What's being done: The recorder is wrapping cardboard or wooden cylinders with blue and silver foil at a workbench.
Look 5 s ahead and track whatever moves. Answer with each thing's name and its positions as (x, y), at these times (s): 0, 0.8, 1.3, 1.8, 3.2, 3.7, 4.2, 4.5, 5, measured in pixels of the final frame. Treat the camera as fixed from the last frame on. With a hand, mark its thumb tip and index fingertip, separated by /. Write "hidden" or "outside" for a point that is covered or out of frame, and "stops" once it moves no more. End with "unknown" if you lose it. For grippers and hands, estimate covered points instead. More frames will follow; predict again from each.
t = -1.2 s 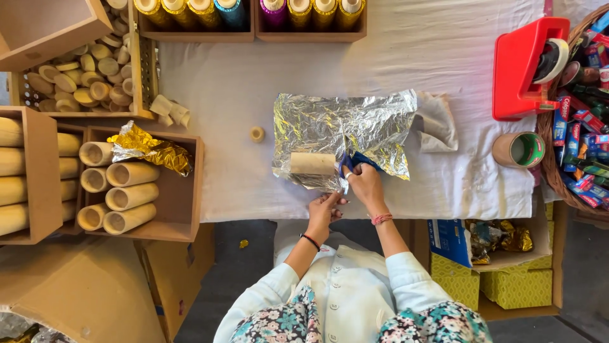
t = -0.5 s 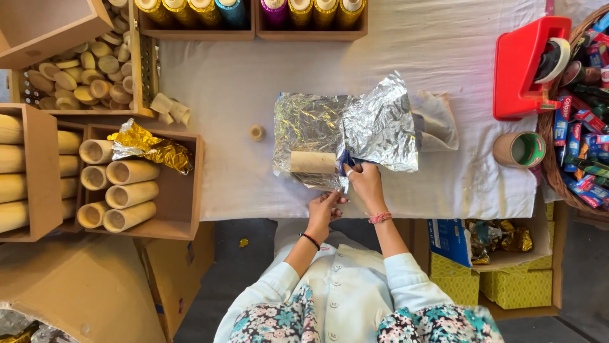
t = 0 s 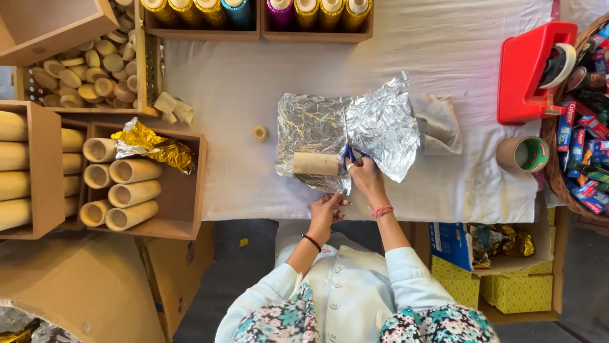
blue-handled scissors: (348, 153) (346, 148) hidden hidden hidden (397, 163) (393, 169) stops
silver and blue foil offcut: (384, 127) (387, 79) (373, 79) (388, 90) (388, 86) (273, 77) (282, 145) (251, 192) (164, 183)
short wooden cylinder: (316, 164) (316, 164) (316, 164) (316, 164) (316, 164) (316, 164) (316, 164) (316, 164) (305, 171)
left hand: (339, 192)/(342, 198) (342, 194)/(344, 200) (374, 147)/(354, 88) (361, 115)/(364, 82) (363, 117)/(368, 103) (268, 128)/(238, 103) (262, 183)/(238, 158) (226, 199)/(207, 180) (175, 186)/(167, 181)
right hand: (344, 159)/(356, 172) (343, 155)/(355, 165) (347, 159)/(357, 161) (347, 159)/(356, 158) (352, 145)/(358, 149) (391, 175)/(406, 174) (290, 179)/(299, 142) (248, 211)/(239, 186) (308, 180)/(307, 160)

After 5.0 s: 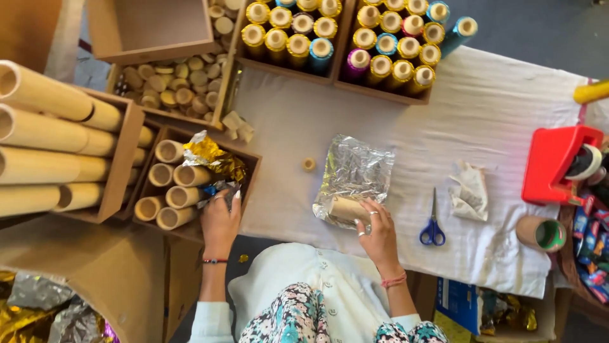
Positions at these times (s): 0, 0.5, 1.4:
silver and blue foil offcut: (219, 191) (224, 188) (231, 183)
left hand: (236, 198)/(228, 192) (236, 198)/(231, 188) (240, 192)/(235, 175)

